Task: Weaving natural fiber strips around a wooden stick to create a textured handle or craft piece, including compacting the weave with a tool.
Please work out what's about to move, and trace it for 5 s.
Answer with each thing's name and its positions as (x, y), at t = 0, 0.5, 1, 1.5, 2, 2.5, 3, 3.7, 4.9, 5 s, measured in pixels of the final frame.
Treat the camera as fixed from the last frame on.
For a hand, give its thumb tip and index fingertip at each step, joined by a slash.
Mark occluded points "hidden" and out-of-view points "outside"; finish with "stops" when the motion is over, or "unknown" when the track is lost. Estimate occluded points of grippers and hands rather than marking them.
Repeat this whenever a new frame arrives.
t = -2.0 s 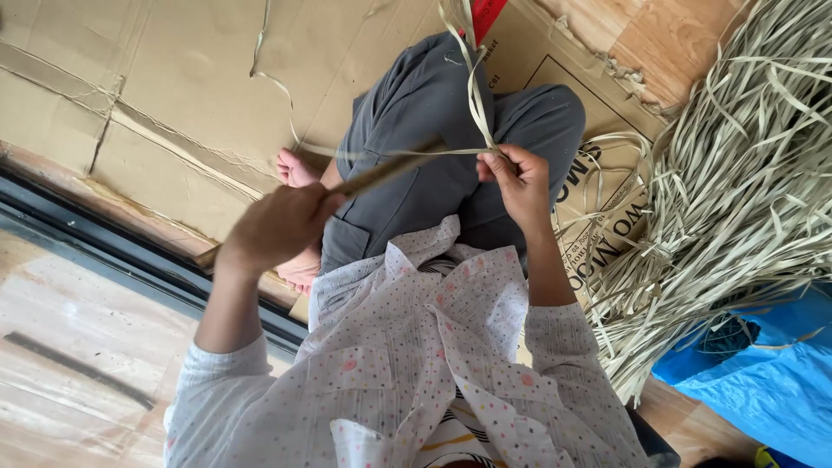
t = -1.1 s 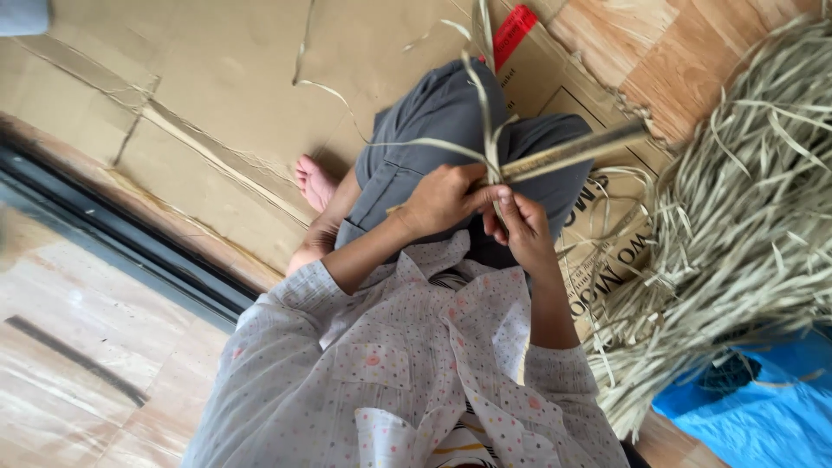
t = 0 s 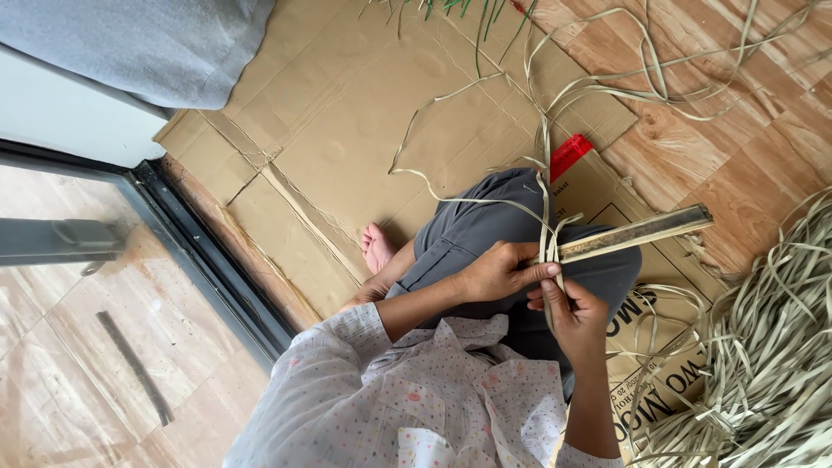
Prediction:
flat bamboo stick: (588, 247) (581, 232) (610, 268) (605, 252) (614, 265) (631, 268) (647, 281) (667, 258) (664, 275) (660, 265)
small bunch of dried fiber strips: (547, 247) (554, 240) (564, 256) (568, 271) (560, 262) (580, 275) (589, 274) (581, 274) stops
left hand: (561, 272)/(531, 280) (556, 276)/(544, 273) (573, 282)/(558, 317) (566, 278)/(547, 297) (577, 291)/(570, 291) (609, 303)/(584, 316) (616, 303)/(582, 319) (625, 307)/(616, 272) (614, 298)/(588, 322) (608, 292)/(588, 317)
right hand: (546, 281)/(536, 294) (557, 272)/(540, 277) (576, 295)/(562, 290) (599, 314)/(585, 337) (577, 296)/(562, 292) (643, 278)/(594, 303) (637, 252)/(621, 267) (651, 242)/(642, 276) (686, 262)/(662, 295) (694, 266)/(664, 295)

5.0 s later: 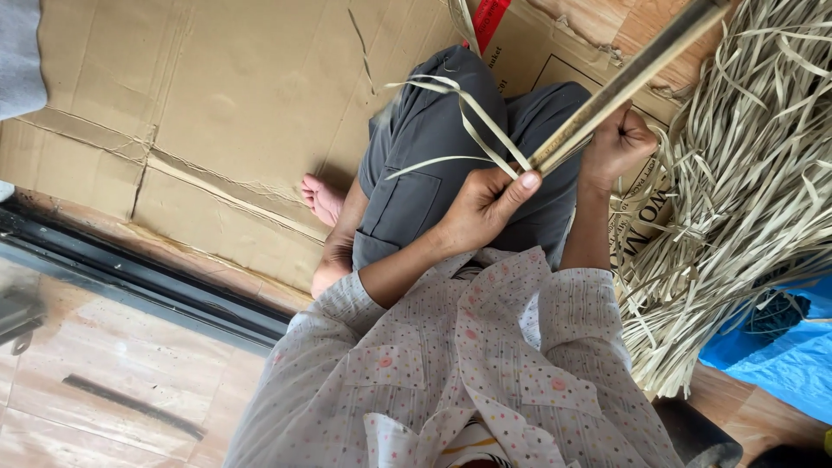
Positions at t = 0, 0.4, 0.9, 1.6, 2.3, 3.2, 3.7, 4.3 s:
flat bamboo stick: (580, 124) (543, 106) (562, 109) (566, 122) (559, 101) (584, 125) (603, 146) (587, 148)
small bunch of dried fiber strips: (510, 156) (519, 121) (515, 134) (519, 150) (522, 139) (524, 148) (527, 163) (520, 169)
left hand: (533, 179)/(523, 212) (546, 159)/(525, 161) (539, 149)/(522, 187) (535, 161)/(518, 213) (541, 147)/(512, 158) (552, 166)/(532, 194) (558, 184)/(532, 217) (543, 186)/(528, 225)
right hand: (626, 95)/(604, 141) (582, 95)/(574, 135) (562, 100)/(555, 151) (602, 116)/(581, 155) (613, 133)/(602, 178) (591, 107)/(559, 131) (617, 88)/(587, 123) (617, 101)/(593, 133)

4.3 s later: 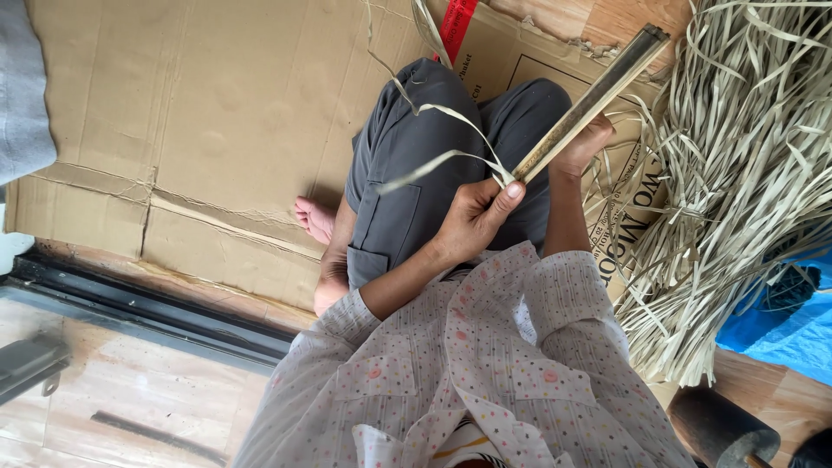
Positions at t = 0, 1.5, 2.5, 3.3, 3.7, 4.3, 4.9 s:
flat bamboo stick: (553, 143) (228, 97) (522, 107) (486, 91) (430, 121) (475, 160) (503, 145)
small bunch of dried fiber strips: (499, 169) (552, 64) (483, 125) (491, 137) (463, 140) (498, 106) (460, 153)
left hand: (515, 184)/(507, 223) (270, 76)/(220, 105) (503, 146)/(484, 181) (467, 133)/(461, 184) (417, 146)/(417, 197) (489, 180)/(477, 193) (483, 182)/(461, 201)
right hand: (589, 92)/(571, 125) (696, 92)/(709, 103) (533, 91)/(530, 133) (566, 90)/(545, 131) (594, 81)/(564, 119) (541, 77)/(522, 111) (508, 107)/(499, 118)

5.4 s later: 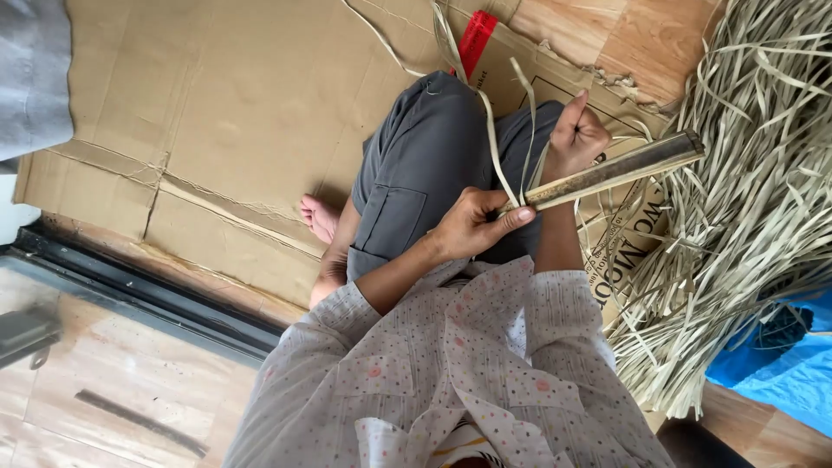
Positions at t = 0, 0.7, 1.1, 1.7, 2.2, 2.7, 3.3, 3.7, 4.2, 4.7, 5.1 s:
flat bamboo stick: (567, 189) (455, 186) (505, 151) (474, 198) (544, 145) (546, 157) (536, 156) (532, 145) (544, 143) (547, 165) (533, 162)
small bunch of dried fiber strips: (515, 192) (517, 133) (567, 121) (615, 132) (503, 151) (503, 179) (545, 195) (540, 169) (500, 163) (530, 198) (534, 195)
left hand: (531, 212)/(497, 236) (463, 209)/(457, 217) (512, 158)/(506, 190) (477, 216)/(452, 226) (523, 168)/(509, 199) (513, 181)/(494, 230) (499, 184)/(484, 226) (508, 179)/(486, 205) (525, 176)/(510, 208) (513, 192)/(498, 237) (490, 202)/(471, 242)
right hand: (587, 92)/(559, 137) (621, 89)/(603, 119) (610, 98)/(590, 132) (644, 116)/(618, 147) (534, 128)/(527, 166) (584, 138)/(567, 179) (666, 165)/(638, 188) (646, 134)/(639, 142) (549, 140)/(527, 173) (656, 116)/(617, 148) (692, 109)/(655, 146)

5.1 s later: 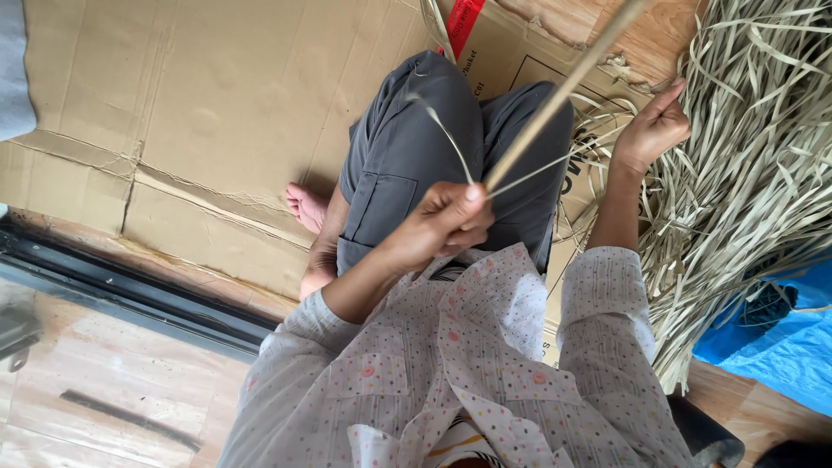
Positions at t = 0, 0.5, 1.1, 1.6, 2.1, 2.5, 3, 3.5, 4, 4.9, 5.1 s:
flat bamboo stick: (520, 146) (260, 108) (526, 138) (554, 127) (544, 128) (530, 134) (460, 111) (320, 91) (411, 134) (554, 138) (546, 147)
small bunch of dried fiber strips: (523, 178) (502, 133) (546, 112) (512, 139) (535, 162) (529, 164) (521, 136) (501, 97) (548, 79) (547, 161) (545, 166)
left hand: (475, 190)/(457, 232) (237, 116)/(255, 166) (521, 160)/(504, 187) (526, 150)/(510, 195) (511, 158)/(493, 207) (493, 163)/(472, 212) (428, 155)/(429, 202) (292, 91)/(315, 147) (359, 170)/(376, 169) (503, 162)/(489, 212) (490, 186)/(475, 231)
right hand: (683, 82)/(645, 122) (709, 101)/(671, 139) (615, 89)/(581, 129) (588, 102)/(552, 144) (603, 108)/(567, 149) (629, 106)/(591, 150) (644, 67)/(609, 126) (702, 55)/(661, 105) (659, 75)/(636, 109) (639, 87)/(600, 125) (656, 78)/(623, 121)

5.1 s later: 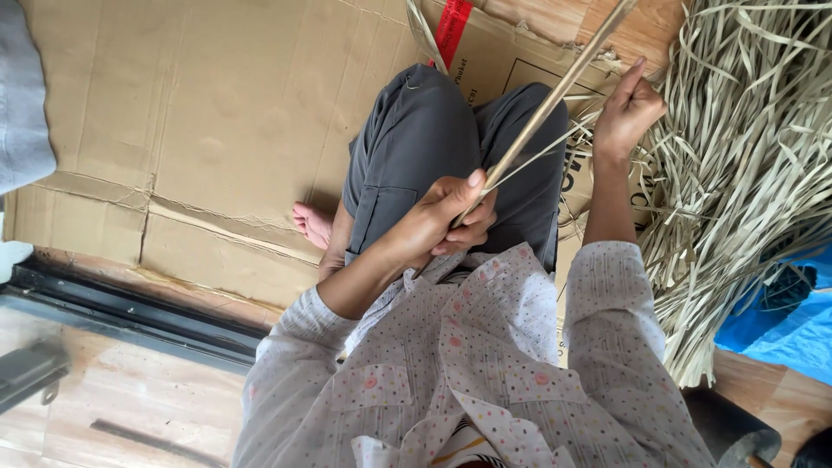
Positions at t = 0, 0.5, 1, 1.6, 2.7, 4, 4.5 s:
flat bamboo stick: (526, 134) (102, 283) (519, 125) (570, 147) (297, 128) (503, 107) (524, 104)
small bunch of dried fiber strips: (536, 156) (547, 77) (512, 111) (527, 151) (565, 134) (520, 132) (485, 126)
left hand: (474, 176)/(465, 223) (30, 300)/(125, 310) (515, 152)/(504, 175) (530, 178)/(511, 217) (343, 232)/(362, 260) (468, 150)/(468, 196) (503, 143)/(494, 178)
right hand: (643, 60)/(614, 106) (678, 99)/(652, 123) (591, 89)/(552, 131) (567, 80)/(545, 125) (652, 153)/(635, 164) (583, 66)/(566, 107) (546, 93)/(493, 123)

